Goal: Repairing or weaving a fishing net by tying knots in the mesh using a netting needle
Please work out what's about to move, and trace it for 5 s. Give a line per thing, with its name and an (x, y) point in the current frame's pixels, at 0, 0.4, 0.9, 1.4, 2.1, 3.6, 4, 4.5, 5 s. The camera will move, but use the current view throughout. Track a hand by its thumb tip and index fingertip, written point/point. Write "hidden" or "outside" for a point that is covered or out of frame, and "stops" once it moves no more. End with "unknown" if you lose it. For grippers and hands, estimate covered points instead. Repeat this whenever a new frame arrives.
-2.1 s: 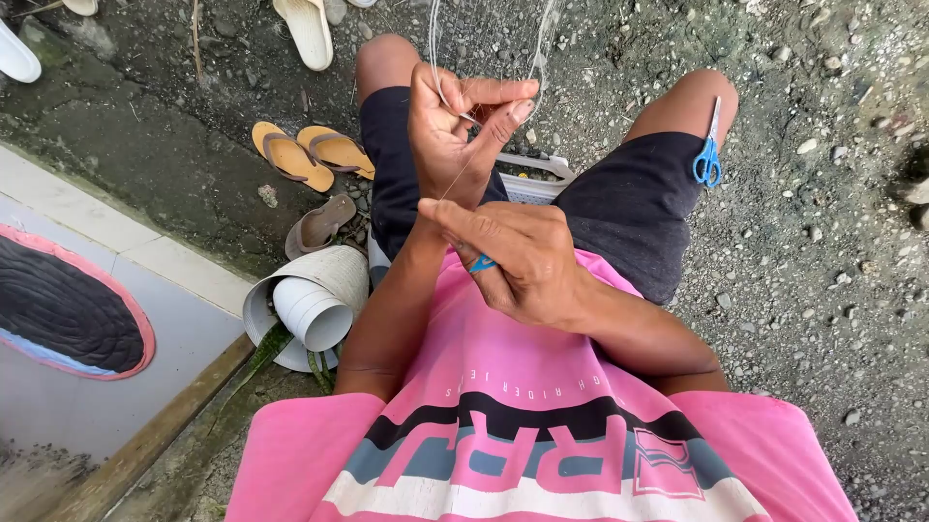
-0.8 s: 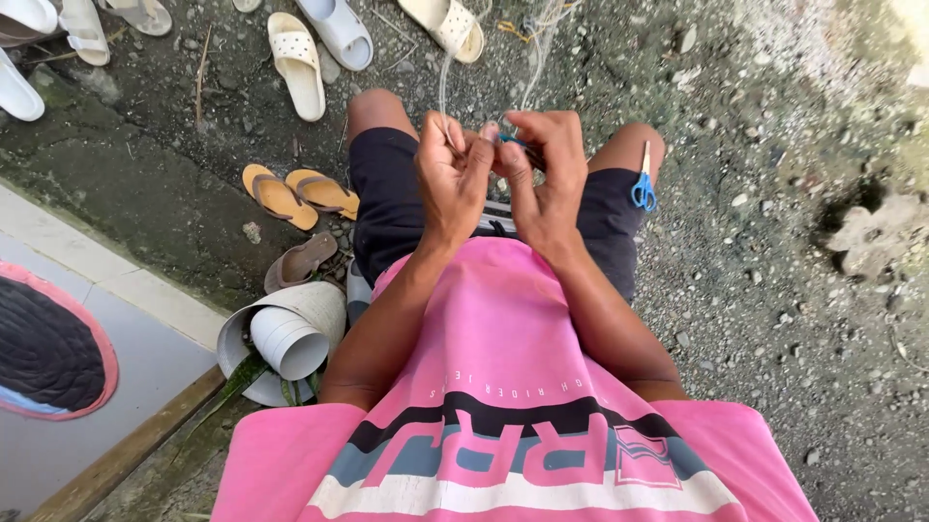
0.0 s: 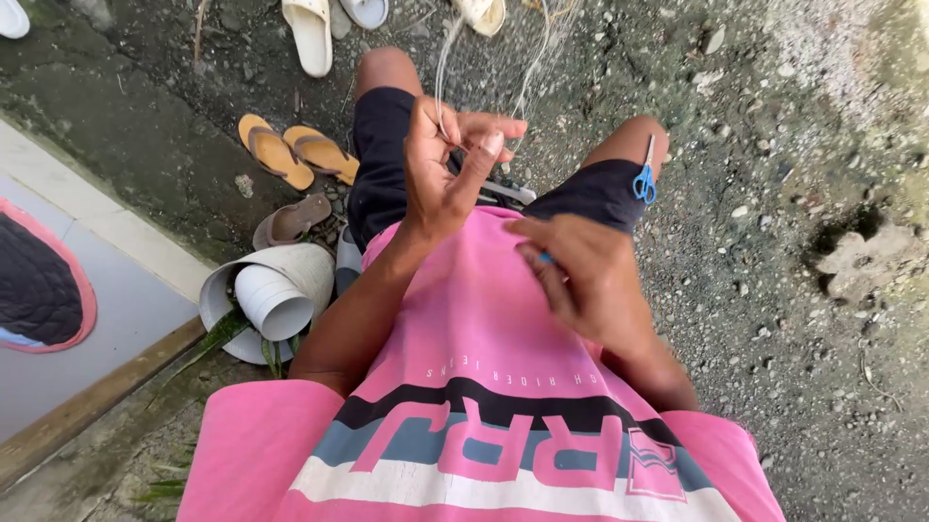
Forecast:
blue netting needle: (547, 261) (469, 288) (458, 291) (573, 190) (505, 163) (479, 152) (512, 142) (640, 150) (568, 167)
clear fishing net with white edge cord: (486, 80) (480, 90) (474, 91) (492, 89) (482, 93) (464, 62) (469, 56) (472, 68) (470, 77)
left hand: (496, 140)/(458, 143) (513, 155)/(457, 147) (505, 152)/(458, 149) (496, 161)/(459, 145) (485, 171)/(450, 153) (451, 118)/(423, 139) (457, 113)/(427, 131) (485, 154)/(436, 132) (484, 155)/(434, 139)
right hand: (517, 251)/(503, 230) (451, 277)/(440, 252) (455, 276)/(429, 261) (584, 198)/(578, 170) (514, 157)/(526, 155) (490, 145)/(492, 148) (506, 131)/(505, 137) (644, 156)/(615, 129) (537, 173)/(522, 165)

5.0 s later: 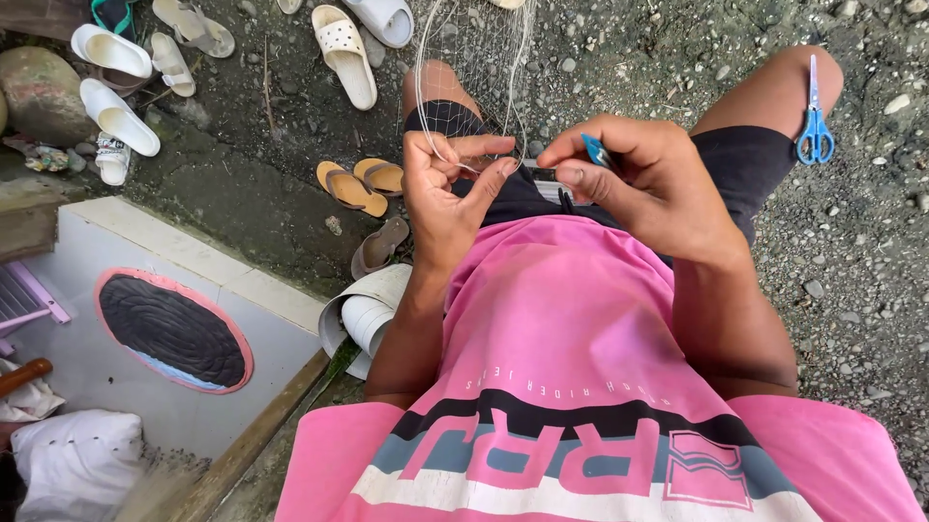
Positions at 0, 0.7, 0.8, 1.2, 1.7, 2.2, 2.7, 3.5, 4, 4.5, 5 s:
blue netting needle: (598, 152) (512, 257) (512, 252) (498, 259) (511, 170) (497, 135) (451, 253) (537, 165) (522, 172) (503, 156) (546, 163)
clear fishing net with white edge cord: (469, 90) (454, 86) (443, 83) (470, 84) (440, 90) (440, 92) (453, 88) (443, 91) stops
left hand: (508, 161)/(452, 161) (487, 142)/(441, 157) (471, 146)/(434, 161) (497, 165)/(445, 148) (456, 154)/(439, 162) (459, 148)/(445, 162) (464, 146)/(444, 150) (458, 144)/(444, 159) (459, 139)/(443, 160) (464, 133)/(455, 155) (492, 144)/(448, 153)
right hand: (564, 169)/(546, 163) (484, 254)/(462, 243) (479, 265)/(460, 238) (473, 280)/(451, 233) (519, 179)/(517, 144) (512, 109)/(506, 114) (463, 241)/(439, 231) (523, 155)/(526, 151) (510, 175)/(524, 162) (514, 153)/(516, 147) (596, 219)/(567, 215)

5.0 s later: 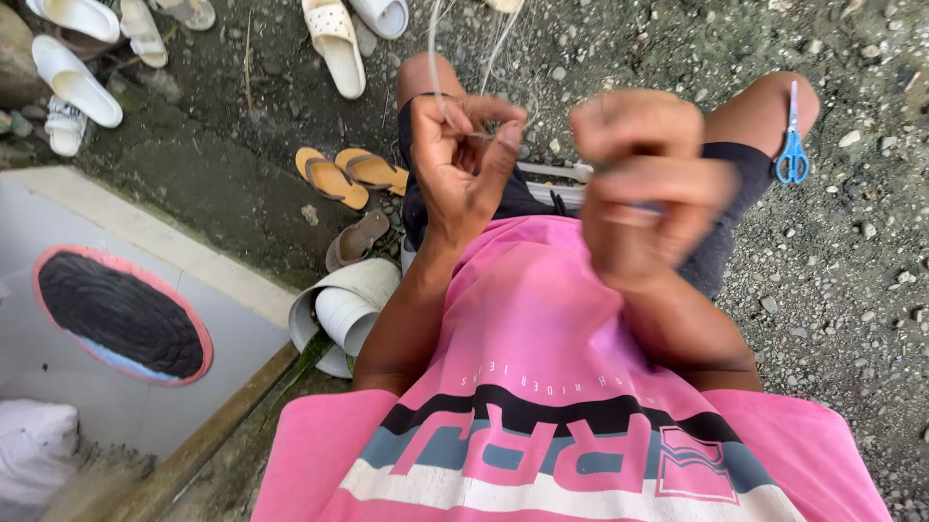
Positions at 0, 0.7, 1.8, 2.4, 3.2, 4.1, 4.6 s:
blue netting needle: (563, 152) (627, 167) (539, 260) (734, 156) (716, 169) (597, 192) hidden
clear fishing net with white edge cord: (467, 61) (483, 95) (545, 72) (547, 33) (542, 64) (515, 79) (409, 41)
blue-handled scissors: (793, 142) (793, 142) (793, 142) (793, 142) (677, 126) (630, 136) (780, 88)
left hand: (512, 128)/(465, 133) (534, 155)/(483, 141) (522, 108)/(541, 101) (580, 100)/(580, 93) (572, 142)/(583, 124) (548, 152)/(553, 134) (324, 55)/(337, 34)
right hand: (632, 199)/(594, 199) (580, 176)/(573, 168) (528, 259)/(516, 210) (708, 138)/(684, 102) (660, 137)/(657, 121) (582, 143)/(580, 120) (768, 88)/(785, 95)

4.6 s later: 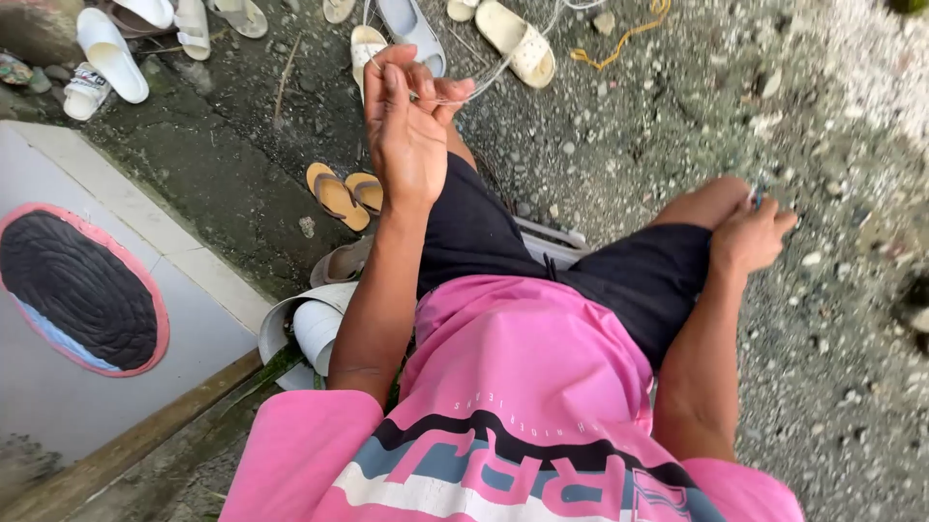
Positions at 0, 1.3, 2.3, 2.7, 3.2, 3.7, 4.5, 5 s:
blue netting needle: hidden (671, 221) (714, 228) (748, 195) (722, 196) (630, 202) (717, 229) (659, 222)
clear fishing net with white edge cord: (472, 80) (591, 174) (646, 169) (659, 109) (625, 95) (562, 100) (548, 99) (567, 103)
blue-handled scissors: (759, 197) (713, 232) stops
left hand: (396, 74)/(412, 59) (475, 119)/(497, 108) (560, 157)/(587, 181) (659, 252)/(608, 211) (646, 209)/(592, 206) (582, 196)/(520, 185) stops
right hand: (749, 195)/(762, 204) (648, 194)/(652, 185) (688, 198)/(692, 193) (814, 194)/(748, 171) (757, 194)/(697, 183) (595, 205)/(607, 174) (658, 198)/(663, 186) (587, 193)/(594, 177)

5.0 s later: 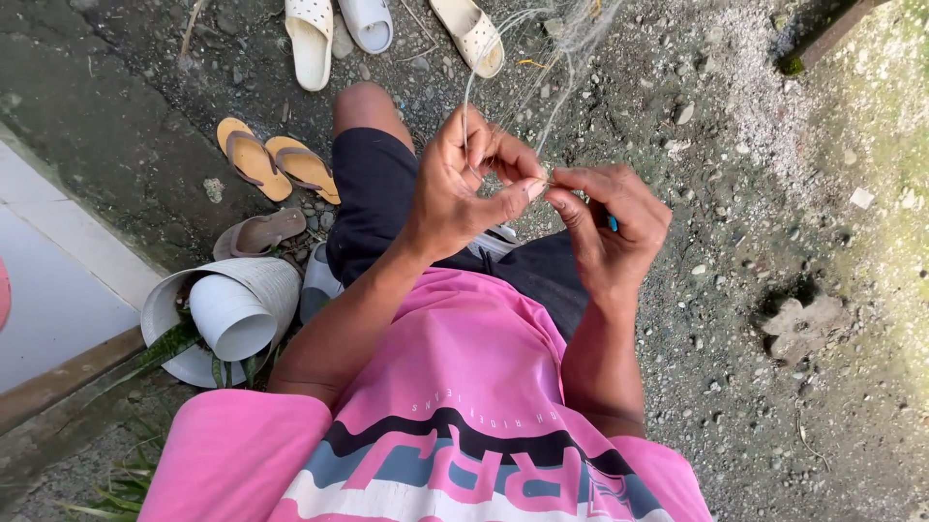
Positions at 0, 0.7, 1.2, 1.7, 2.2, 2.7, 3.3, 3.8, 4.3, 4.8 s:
blue netting needle: (611, 223) (569, 177) (580, 196) (576, 199) (564, 151) (470, 271) (521, 178) (553, 185) (532, 246) (602, 147)
clear fishing net with white edge cord: (537, 90) (501, 123) (523, 106) (525, 101) (530, 102) (516, 103) (517, 97) (507, 92) (501, 96) (494, 88)
left hand: (538, 186)/(483, 167) (463, 149)/(435, 145) (495, 161)/(457, 159) (514, 152)/(472, 157) (513, 163)/(467, 156) (508, 152)/(466, 147) (509, 152)/(468, 150) (498, 145)/(460, 153) (495, 150)/(451, 159) (481, 139)/(439, 139)
right hand: (545, 187)/(553, 171) (528, 142)/(531, 139) (544, 152)/(543, 145) (533, 151)/(532, 145) (550, 150)/(562, 139) (451, 301)/(446, 290) (517, 170)/(550, 125) (526, 200)/(543, 169) (501, 220)/(487, 205) (574, 147)/(560, 154)

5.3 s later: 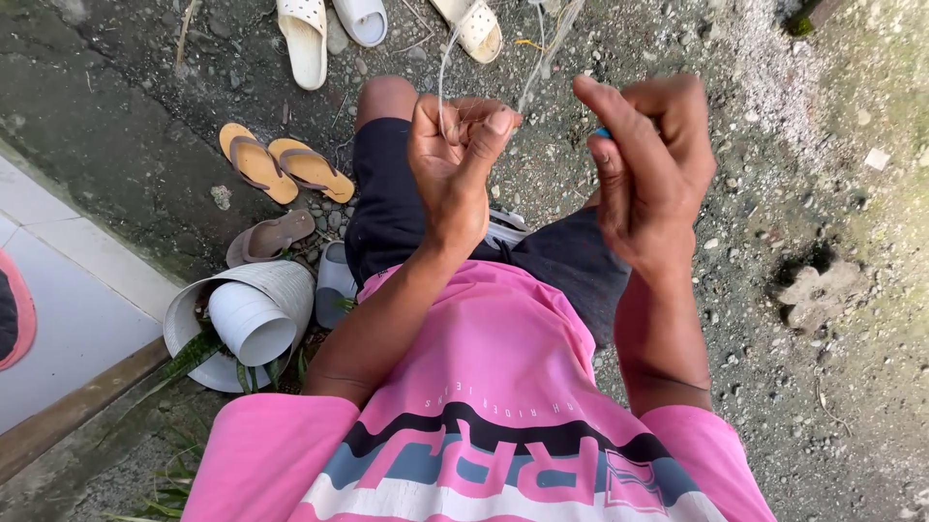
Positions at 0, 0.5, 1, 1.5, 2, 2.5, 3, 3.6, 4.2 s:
blue netting needle: (601, 135) (535, 117) (523, 94) (549, 195) (598, 189) (560, 150) (584, 163) (588, 173) (597, 182)
clear fishing net with white edge cord: (511, 65) (501, 72) (498, 62) (499, 73) (499, 92) (516, 102) (519, 104) (551, 110) (555, 121)
left hand: (501, 123)/(455, 139) (491, 134)/(454, 150) (498, 123)/(464, 140) (486, 127)/(453, 146) (474, 141)/(450, 153) (498, 157)/(462, 160) (507, 158)/(477, 157) (522, 143)/(511, 131) (524, 145)/(521, 167)
right hand: (598, 145)/(579, 87) (530, 114)/(548, 114) (503, 145)/(514, 127) (522, 188)/(531, 164) (567, 207)/(559, 170) (549, 150)/(557, 147) (529, 164)/(531, 141) (556, 154)/(560, 163) (577, 162)/(578, 168)

